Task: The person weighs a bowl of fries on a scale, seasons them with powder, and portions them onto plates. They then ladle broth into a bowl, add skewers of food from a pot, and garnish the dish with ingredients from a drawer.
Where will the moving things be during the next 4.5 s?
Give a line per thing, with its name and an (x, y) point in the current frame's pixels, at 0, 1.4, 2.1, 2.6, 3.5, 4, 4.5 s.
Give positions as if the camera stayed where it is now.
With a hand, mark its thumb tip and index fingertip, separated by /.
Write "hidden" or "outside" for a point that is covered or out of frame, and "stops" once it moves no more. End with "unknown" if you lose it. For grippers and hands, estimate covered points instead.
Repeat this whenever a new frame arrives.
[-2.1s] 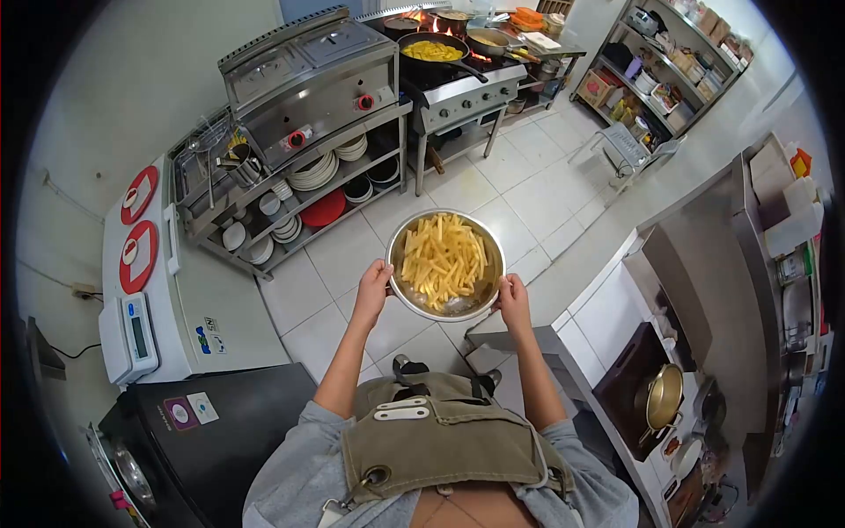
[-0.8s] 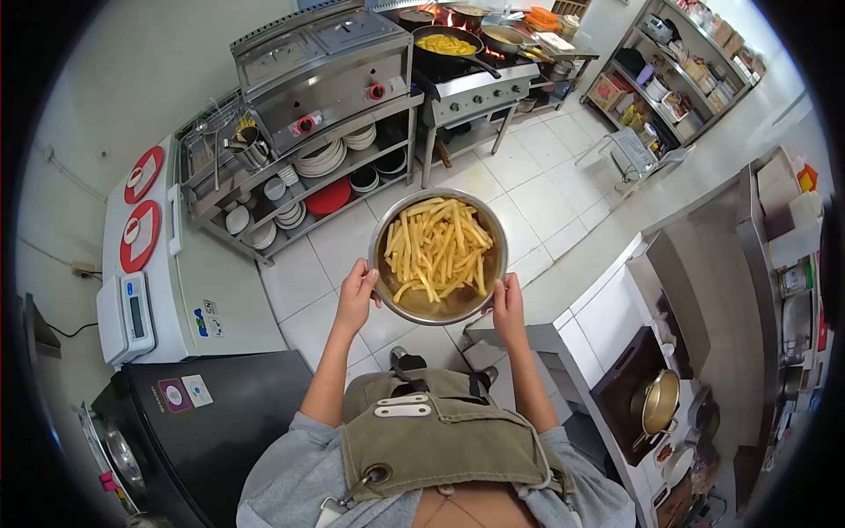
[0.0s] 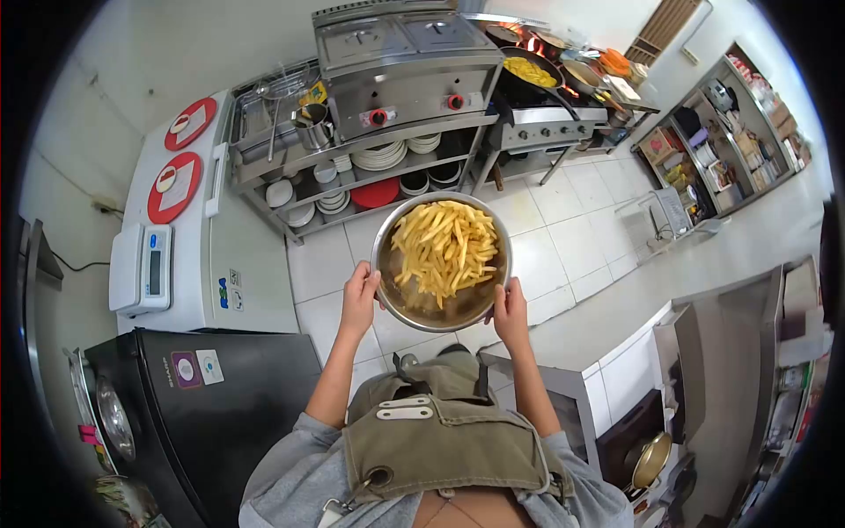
stainless steel mixing bowl: (441, 261) (210, 142) (180, 122) (171, 131) (154, 142) stops
pile of french fries: (445, 247) (218, 140) (191, 126) (182, 136) (167, 147) (166, 154) (166, 161)
small cup of ketchup and mayonnaise: (166, 178) (166, 178) (164, 175) (142, 204) (139, 217) stops
left hand: (376, 271)/(379, 281) (181, 173)/(187, 177) (170, 172)/(150, 166) (144, 195)/(124, 202) (175, 158)/(161, 147) (172, 166)/(160, 159) (174, 190)/(152, 188)
right hand: (498, 285)/(500, 294) (247, 119)/(247, 119) (197, 99)/(197, 99) (186, 110)/(189, 107) (163, 125)/(163, 121) stops

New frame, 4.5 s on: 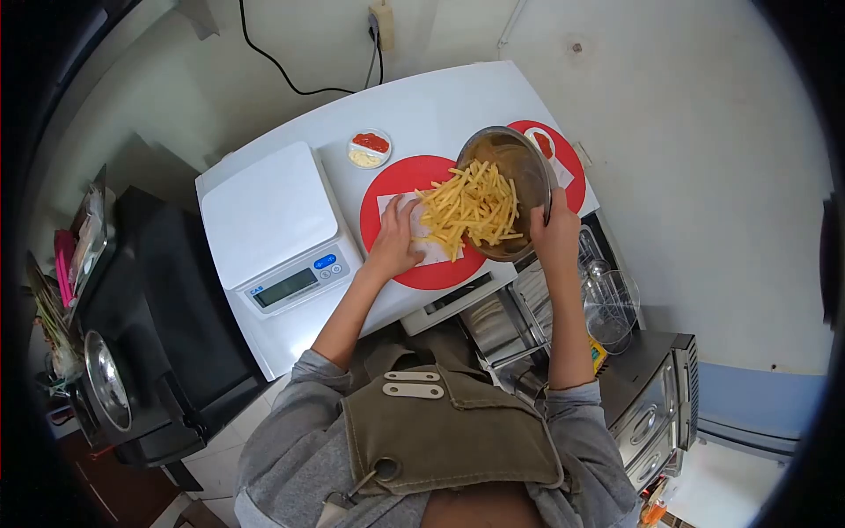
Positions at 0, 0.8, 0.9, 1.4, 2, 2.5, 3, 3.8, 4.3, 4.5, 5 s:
stainless steel mixing bowl: (506, 193) (520, 187) (522, 188) (533, 186) (544, 193) (546, 198) (529, 202) (563, 221) (553, 200) (594, 212) (617, 195)
pile of french fries: (469, 207) (469, 205) (467, 206) (457, 207) (451, 209) (453, 208) (449, 208) (464, 220) stops
left hand: (421, 254)/(414, 200) (440, 243)/(426, 192) (440, 245)/(426, 193) (443, 245)/(427, 193) (451, 247)/(429, 194) (452, 229)/(435, 184) (427, 184)/(430, 157) (481, 153)/(486, 145) (453, 170)/(453, 162) (472, 156)/(476, 146) (539, 165)/(562, 126)
right hand: (540, 207)/(548, 202) (558, 204)/(566, 201) (560, 204)/(569, 203) (575, 207)/(583, 205) (588, 212)/(596, 215) (589, 221)/(594, 221) (579, 222)/(581, 220) (608, 248)/(607, 249) (600, 225)/(601, 226) (635, 245)/(635, 246) (646, 215)/(652, 217)

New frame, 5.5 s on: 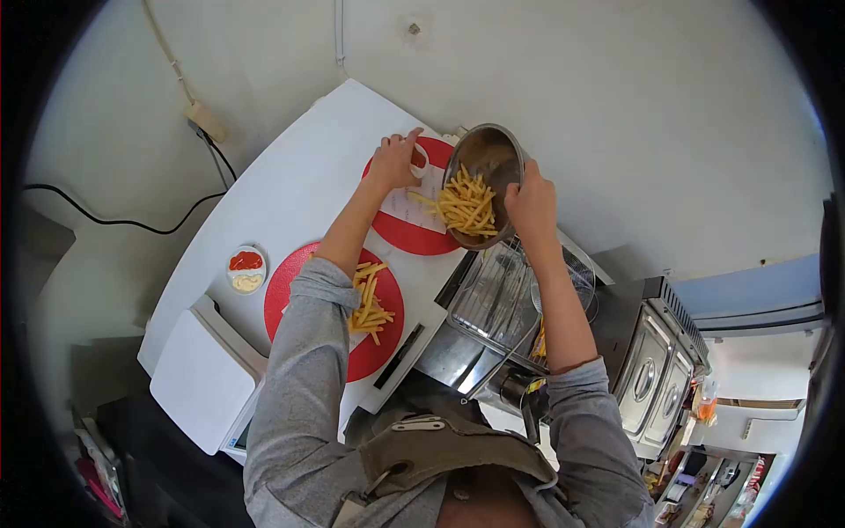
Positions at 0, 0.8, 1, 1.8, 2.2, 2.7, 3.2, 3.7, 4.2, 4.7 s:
stainless steel mixing bowl: (485, 185) (474, 187) (474, 188) (487, 184) (509, 185) (494, 183) (492, 181) (550, 181) (529, 181) (502, 188)
small cup of ketchup and mayonnaise: (416, 160) (398, 169) (399, 168) (400, 164) (405, 158) (397, 153) (401, 157) (415, 163) (403, 167) (403, 167)
left hand: (413, 181)/(419, 129) (395, 187)/(406, 140) (396, 187)/(405, 139) (401, 188)/(401, 138) (407, 178)/(404, 130) (402, 172)/(389, 124) (405, 178)/(396, 131) (417, 183)/(418, 136) (347, 151)/(343, 131) (232, 265)/(251, 240)
right hand: (519, 184)/(525, 173) (503, 183)/(511, 172) (504, 182)/(510, 173) (517, 181)/(521, 169) (547, 188)/(556, 179) (531, 184)/(539, 176) (532, 183)/(540, 171) (601, 196)/(608, 198) (581, 193)/(591, 193) (549, 192)/(559, 184)

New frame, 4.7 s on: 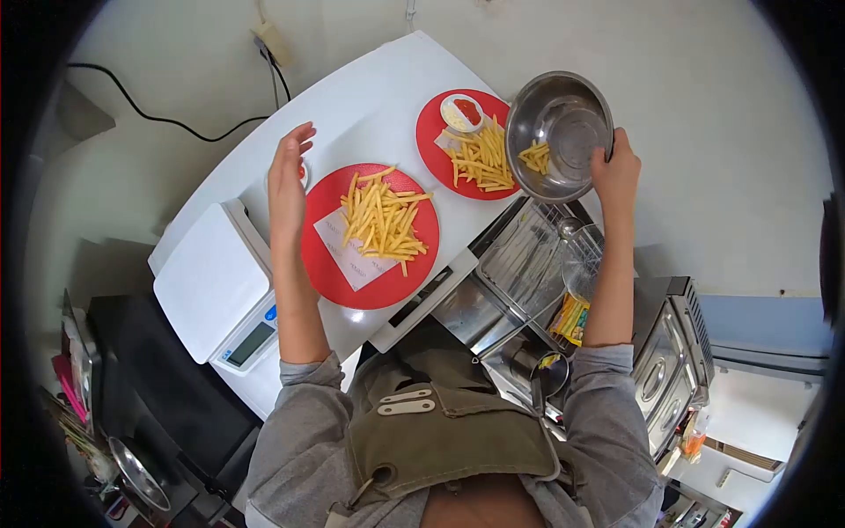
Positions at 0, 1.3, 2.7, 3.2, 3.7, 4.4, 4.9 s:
stainless steel mixing bowl: (558, 136) (562, 140) (520, 148) (661, 228) (585, 190) (248, 205) outside
small cup of ketchup and mayonnaise: (305, 174) (305, 174) (293, 178) (311, 201) (343, 268) (325, 287) (325, 287)
left hand: (289, 138)/(310, 127) (227, 213)/(235, 192) (286, 207)/(300, 150) (309, 230)/(312, 167) (345, 297)/(339, 232) (369, 442)/(360, 418) (392, 466)/(385, 455)
right hand: (602, 148)/(611, 143) (603, 152)/(613, 150) (603, 181)/(615, 169) (693, 293)/(696, 289) (630, 244)/(633, 242) (345, 170)/(341, 166) (143, 462)/(142, 461)

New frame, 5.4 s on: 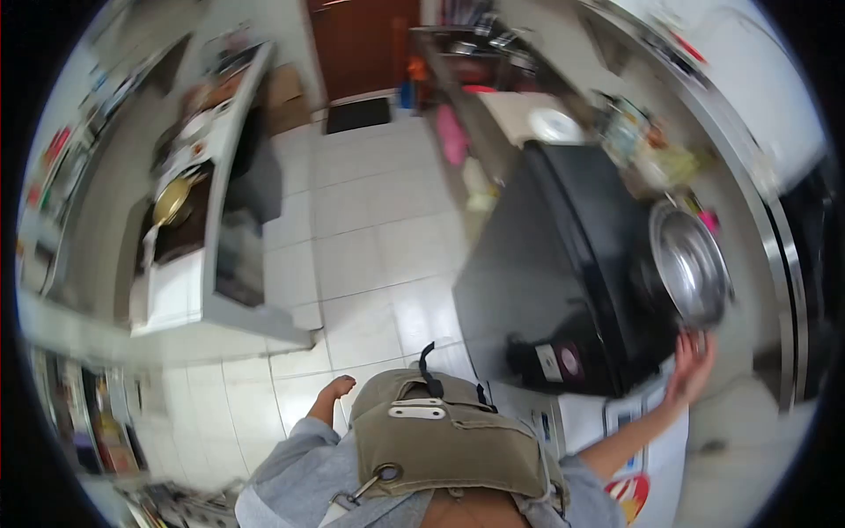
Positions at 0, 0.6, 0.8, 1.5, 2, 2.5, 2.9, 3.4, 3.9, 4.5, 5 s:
stainless steel mixing bowl: (688, 264) hidden hidden hidden (699, 291) stops
white soup bowl: hidden (198, 124) (198, 124) (198, 124) (198, 124) (198, 124) (198, 124) (275, 82) (388, 56) (461, 60) (480, 60)
left hand: (354, 383)/(354, 383) (364, 338)/(371, 352) (342, 318)/(365, 340) (386, 347)/(405, 340) (416, 362)/(423, 369) (319, 385)/(325, 386) (278, 289)/(279, 299) (259, 132)/(268, 136) (381, 66)/(393, 77) (447, 57)/(458, 68) (466, 54)/(473, 67)
right hand: (709, 344)/(704, 329) (506, 93)/(519, 85) (393, 36)/(404, 24) (254, 83)/(253, 73) (217, 124)/(213, 114) (213, 118)/(214, 122) (212, 119)/(213, 128) (295, 87)/(292, 92) (405, 58)/(407, 69) (629, 106)/(635, 112) (616, 115)/(616, 121)

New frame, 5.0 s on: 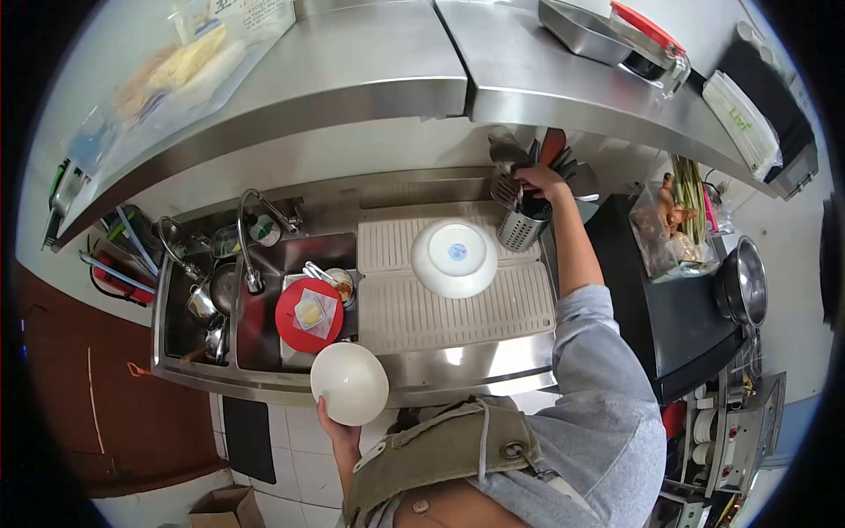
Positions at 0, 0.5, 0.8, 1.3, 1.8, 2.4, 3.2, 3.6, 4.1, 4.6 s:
white soup bowl: (349, 383) (352, 386) (381, 393) (581, 464) (660, 519) outside hidden hidden hidden hidden
metal ladle: (507, 149) (551, 187) (607, 379) (583, 495) outside outside outside outside outside hidden
left hand: (317, 399)/(331, 379) (321, 399)/(336, 381) (345, 392)/(364, 377) (565, 442)/(569, 432) (663, 503)/(657, 504) (709, 526)/outside unknown
right hand: (513, 176)/(518, 183) (574, 186)/(576, 182) (629, 378)/(616, 365) (590, 497)/(589, 497) outside outside outside outside outside unknown

